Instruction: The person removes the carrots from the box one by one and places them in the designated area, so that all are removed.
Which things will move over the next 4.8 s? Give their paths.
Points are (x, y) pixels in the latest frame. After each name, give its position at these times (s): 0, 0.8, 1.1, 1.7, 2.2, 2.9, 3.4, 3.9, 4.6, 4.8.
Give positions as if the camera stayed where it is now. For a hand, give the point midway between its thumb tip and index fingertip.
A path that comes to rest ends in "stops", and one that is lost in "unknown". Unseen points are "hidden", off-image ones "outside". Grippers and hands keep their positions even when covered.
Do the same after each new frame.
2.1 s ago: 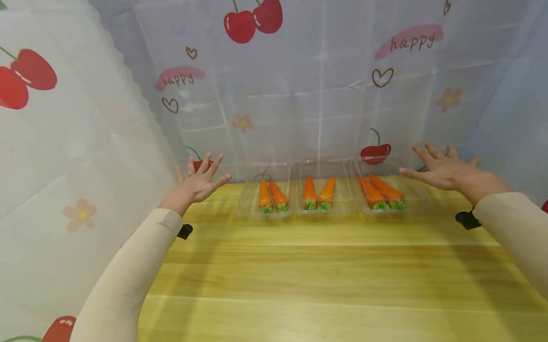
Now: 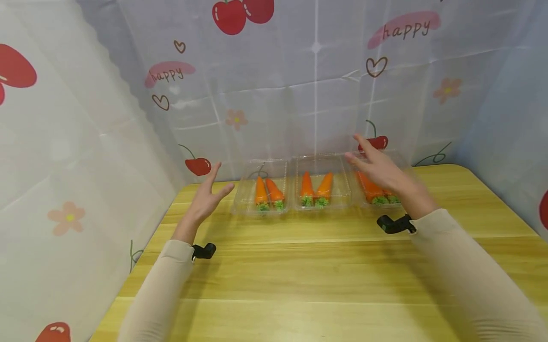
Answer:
clear plastic clamshell box: (261, 188) (261, 188) (261, 188) (261, 188) (262, 188) (256, 197) (251, 203) (247, 205) stops
dark orange carrot: (274, 191) (274, 191) (274, 191) (274, 191) (274, 191) (265, 198) (257, 203) (254, 203) (248, 205) (248, 205)
light orange carrot: (260, 192) (260, 192) (260, 192) (260, 192) (260, 192) (252, 202) (245, 208) (243, 211) (239, 215) (239, 216)
left hand: (230, 174) (241, 187) (242, 189) (244, 190) (241, 194) (236, 207) (239, 219) (242, 224) (248, 226) (250, 227)
right hand: (351, 144) (316, 156) (307, 159) (287, 175) (275, 189) (275, 202) (274, 205) (275, 205) (264, 237) (259, 238)

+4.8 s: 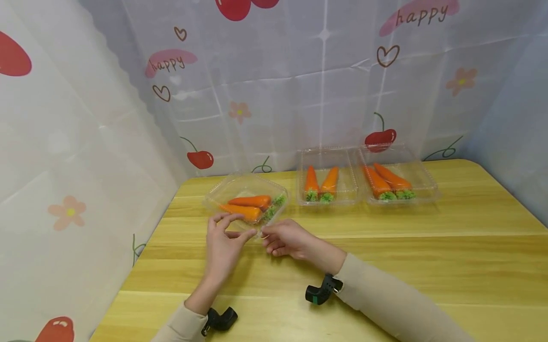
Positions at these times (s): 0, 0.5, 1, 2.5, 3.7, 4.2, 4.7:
dark orange carrot: (252, 201) (254, 202) (253, 205) (248, 210) (243, 212) stops
light orange carrot: (242, 212) (247, 214) (244, 217) (244, 223) (240, 226) stops
left hand: (253, 224) (250, 221) (235, 218) (206, 222) (206, 231) stops
right hand: (263, 234) (266, 235) (274, 236) (284, 231) (280, 230) (278, 237) (278, 235)

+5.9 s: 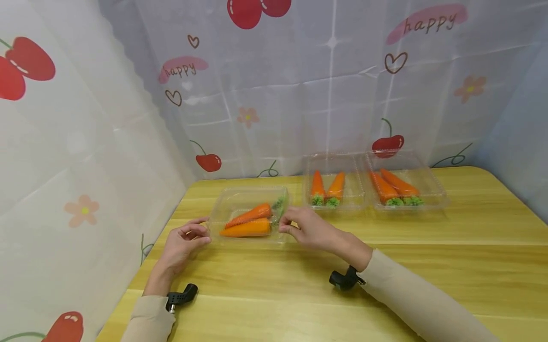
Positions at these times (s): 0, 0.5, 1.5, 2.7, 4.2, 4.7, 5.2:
clear plastic clamshell box: (250, 215) (248, 215) (249, 213) (251, 215) (248, 227) stops
right hand: (282, 232) (282, 215) (281, 159) (290, 162) (263, 190) (248, 214) (245, 219)

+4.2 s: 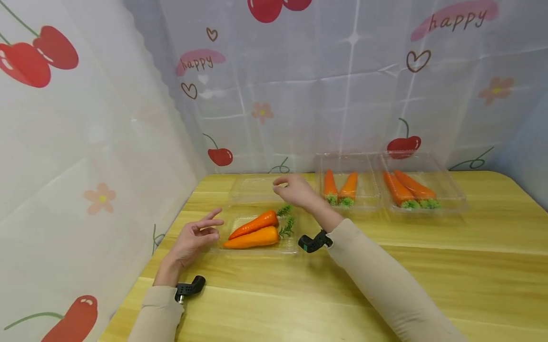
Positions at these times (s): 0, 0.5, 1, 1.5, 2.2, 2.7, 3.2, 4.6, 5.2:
dark orange carrot: (258, 223) (258, 223) (258, 223) (256, 225) (253, 227) (253, 215) (263, 205) (337, 194) (391, 189)
right hand: (275, 187) (260, 210) (257, 215) (258, 223) (259, 225) (259, 216) (268, 206) (337, 198) (391, 191)

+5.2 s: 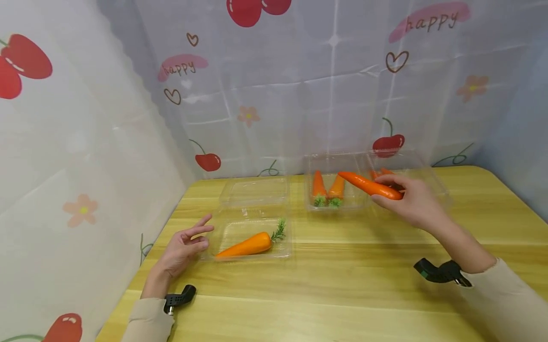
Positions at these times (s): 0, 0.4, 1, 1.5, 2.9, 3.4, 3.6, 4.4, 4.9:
dark orange carrot: (372, 187) (410, 165) (453, 162) (460, 180) (452, 199) stops
right hand: (376, 190) (414, 169) (458, 164) (470, 182) (462, 191) (462, 180) (459, 174) (413, 160) (370, 161)

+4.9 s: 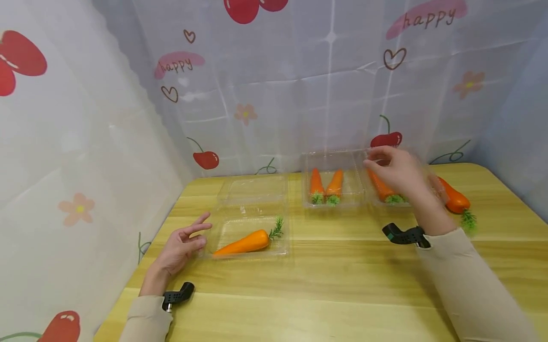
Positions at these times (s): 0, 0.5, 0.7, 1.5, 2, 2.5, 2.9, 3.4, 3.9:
right hand: (367, 159) (336, 167) (326, 172) (291, 195) (270, 211) (257, 224) (254, 232) (254, 238) (254, 241)

